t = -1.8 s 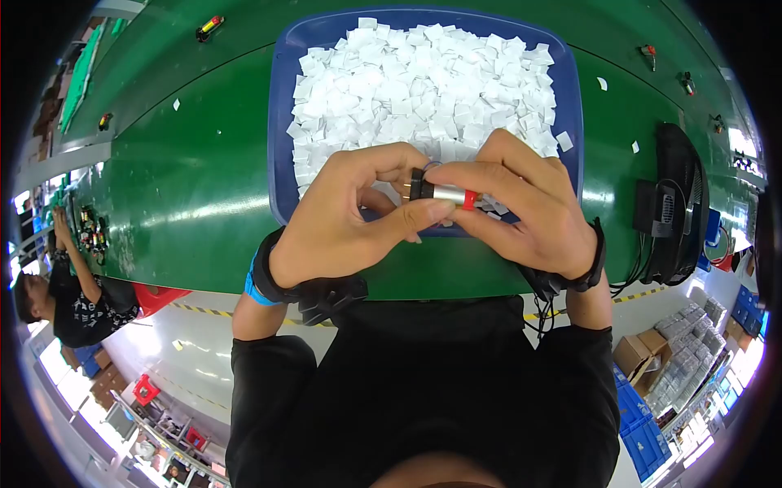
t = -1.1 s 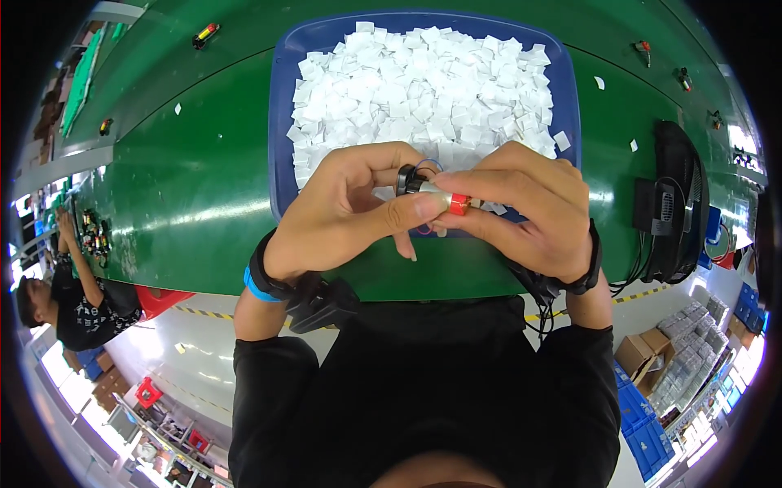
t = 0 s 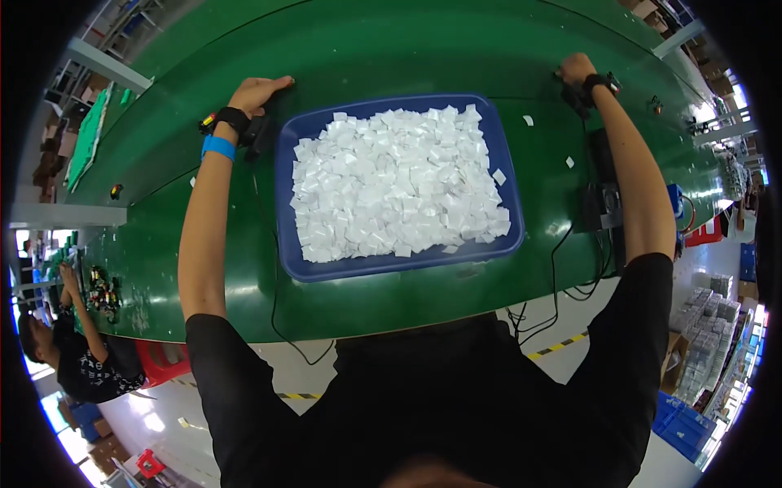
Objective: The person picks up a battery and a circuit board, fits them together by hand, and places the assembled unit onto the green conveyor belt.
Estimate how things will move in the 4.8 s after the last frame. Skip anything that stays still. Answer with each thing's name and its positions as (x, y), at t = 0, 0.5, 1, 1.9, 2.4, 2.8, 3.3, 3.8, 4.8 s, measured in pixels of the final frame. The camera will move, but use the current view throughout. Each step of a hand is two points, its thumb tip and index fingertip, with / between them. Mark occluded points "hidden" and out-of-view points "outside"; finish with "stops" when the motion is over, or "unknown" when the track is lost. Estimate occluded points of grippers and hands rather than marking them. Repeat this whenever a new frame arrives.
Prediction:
red-capped battery and circuit board unit: (311, 157) (243, 106) stops
red-capped battery and circuit board unit: (525, 69) (519, 68) (414, 131) (372, 196) (370, 192) (381, 208) (385, 208) (390, 218) (373, 201)
left hand: (291, 77)/(283, 85) (235, 133)/(245, 126) (342, 183)/(337, 157) (367, 207)/(370, 204) (367, 210)/(366, 199) (374, 220)/(373, 209) (381, 230)/(374, 201) (380, 239)/(377, 197) (363, 205)/(372, 184)
right hand: (558, 67)/(568, 65) (524, 65)/(535, 72) (432, 128)/(425, 108) (410, 216)/(399, 205) (419, 175)/(417, 164) (396, 214)/(382, 185) (404, 207)/(400, 186) (404, 231)/(398, 209) (403, 211)/(394, 203)

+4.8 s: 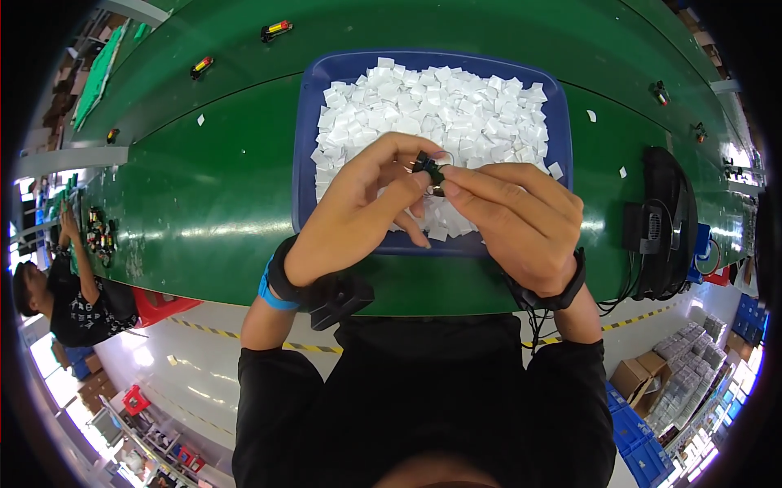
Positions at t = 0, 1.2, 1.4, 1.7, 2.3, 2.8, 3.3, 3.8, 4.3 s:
red-capped battery and circuit board unit: (435, 173) (438, 184) (437, 171) (437, 179) (437, 190) (439, 182) (496, 163) (489, 137) (497, 154)
left hand: (422, 176)/(438, 152) (438, 207)/(445, 169) (430, 191)/(432, 150) (431, 199)/(432, 154) (432, 207)/(436, 160) (431, 199)/(434, 153) (489, 212)/(482, 174) (493, 190)/(474, 158) (498, 203)/(482, 173)
right hand: (468, 195)/(463, 186) (470, 191)/(468, 183) (480, 188)/(498, 162) (457, 222)/(471, 191) (455, 215)/(470, 206) (458, 207)/(460, 184) (540, 154)/(526, 168) (526, 131)/(528, 151) (520, 151)/(521, 153)

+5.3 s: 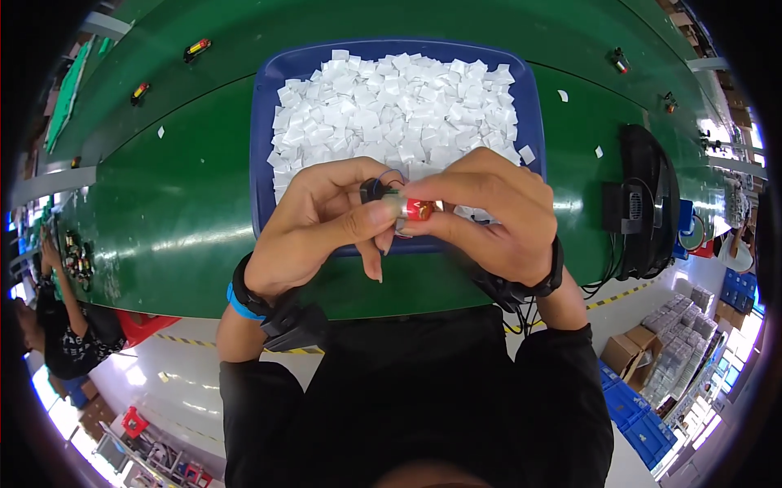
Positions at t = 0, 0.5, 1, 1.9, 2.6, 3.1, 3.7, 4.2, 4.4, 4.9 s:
red-capped battery and circuit board unit: (401, 205) (404, 156) (406, 157) (409, 172) (407, 192) (407, 219) (396, 214) (391, 125) outside outside
red-capped battery and circuit board unit: (618, 60) (618, 60) (618, 60) (618, 60) (618, 60) (618, 60) (618, 60) (618, 60) (603, 55) (593, 52)
left hand: (381, 204)/(405, 192) (384, 169)/(408, 163) (389, 179)/(392, 161) (386, 160)/(399, 190) (395, 187)/(404, 196) (397, 209)/(410, 205) (404, 223)/(399, 212) (416, 141)/(406, 137) outside outside/(279, 7)
right hand: (414, 226)/(412, 187) (445, 178)/(456, 148) (418, 192)/(420, 177) (426, 201)/(420, 189) (418, 221)/(415, 175) (421, 241)/(421, 198) (412, 239)/(407, 196) (466, 208)/(449, 121) outside (600, 48)/(602, 51)

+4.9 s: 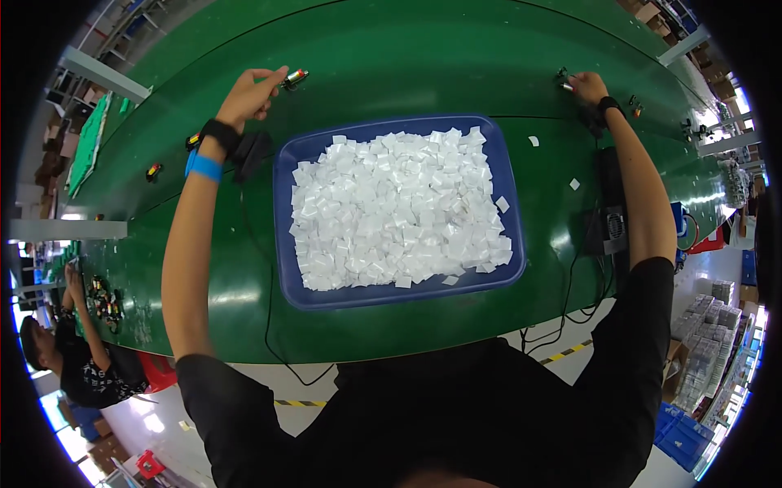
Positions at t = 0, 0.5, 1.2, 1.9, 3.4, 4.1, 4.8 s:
red-capped battery and circuit board unit: (293, 79) (268, 107) stops
red-capped battery and circuit board unit: (566, 82) (403, 222) (394, 230) (403, 230) (399, 240) (380, 258) (380, 259)
left hand: (288, 70)/(281, 90) (383, 226)/(380, 191) (381, 243)/(391, 227) (394, 253)/(390, 230) (397, 268)/(390, 232) (384, 276)/(369, 234) (389, 274)/(371, 232)
right hand: (571, 77)/(574, 78) (432, 230)/(428, 225) (428, 248)/(424, 247) (416, 231)/(407, 204) (423, 248)/(402, 243) (403, 291)/(407, 255) (401, 281)/(405, 253)

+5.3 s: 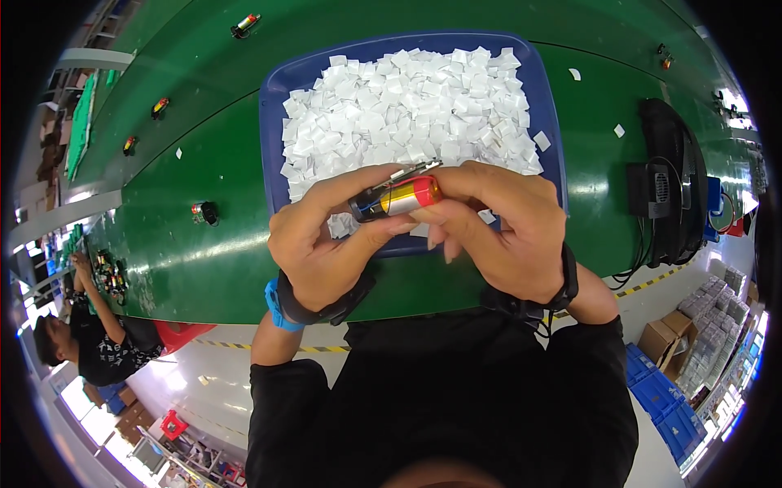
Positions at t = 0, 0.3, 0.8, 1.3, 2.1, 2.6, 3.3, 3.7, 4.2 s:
red-capped battery and circuit board unit: (397, 196) (397, 202) (403, 213) (405, 232) (389, 227) (198, 76) (182, 104) stops
red-capped battery and circuit board unit: (204, 212) (204, 212) (204, 212) (204, 212) (204, 212) (204, 212) (199, 209) (377, 177) (414, 155)
left hand: (408, 223)/(383, 166) (407, 220)/(387, 171) (400, 223)/(410, 198) (411, 238)/(413, 227) (411, 229)/(419, 224) (223, 56)/(228, 69) (212, 220)/(202, 194) (355, 225)/(382, 141) (409, 193)/(411, 126)
right hand: (424, 212)/(416, 186) (425, 212)/(416, 193) (423, 238)/(412, 197) (418, 254)/(395, 201) (422, 250)/(410, 204) (425, 235)/(401, 202) (422, 242)/(413, 226) (426, 210)/(416, 160) (447, 164)/(441, 136)

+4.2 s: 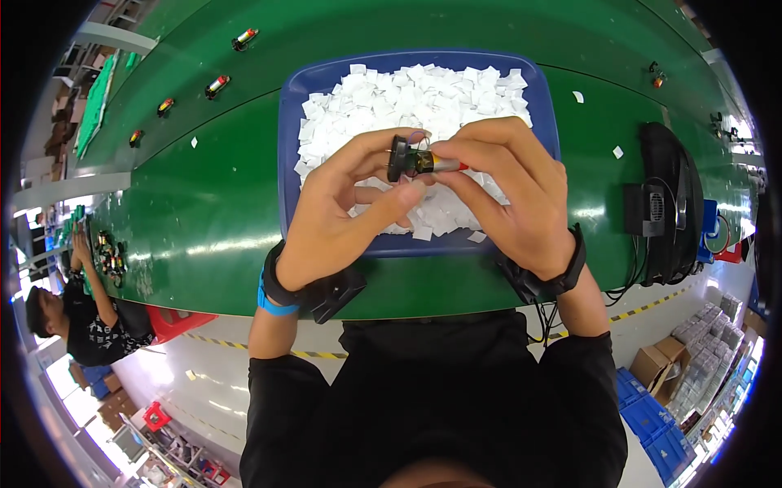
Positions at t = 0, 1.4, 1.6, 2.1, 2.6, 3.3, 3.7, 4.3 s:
red-capped battery and circuit board unit: (423, 161) (433, 173) (422, 164) (418, 176) (416, 191) (414, 181) (415, 184) (415, 196)
left hand: (416, 194)/(421, 134) (411, 193)/(413, 163) (400, 185)/(397, 148) (413, 202)/(402, 157) (414, 209)/(400, 164) (412, 208)/(394, 160) (414, 211)/(402, 165) (405, 215)/(411, 187)
right hand: (452, 171)/(448, 144) (466, 153)/(476, 148) (443, 172)/(450, 169) (429, 193)/(437, 175) (424, 221)/(444, 189) (434, 197)/(432, 174) (433, 197)/(429, 178) (432, 214)/(443, 176)

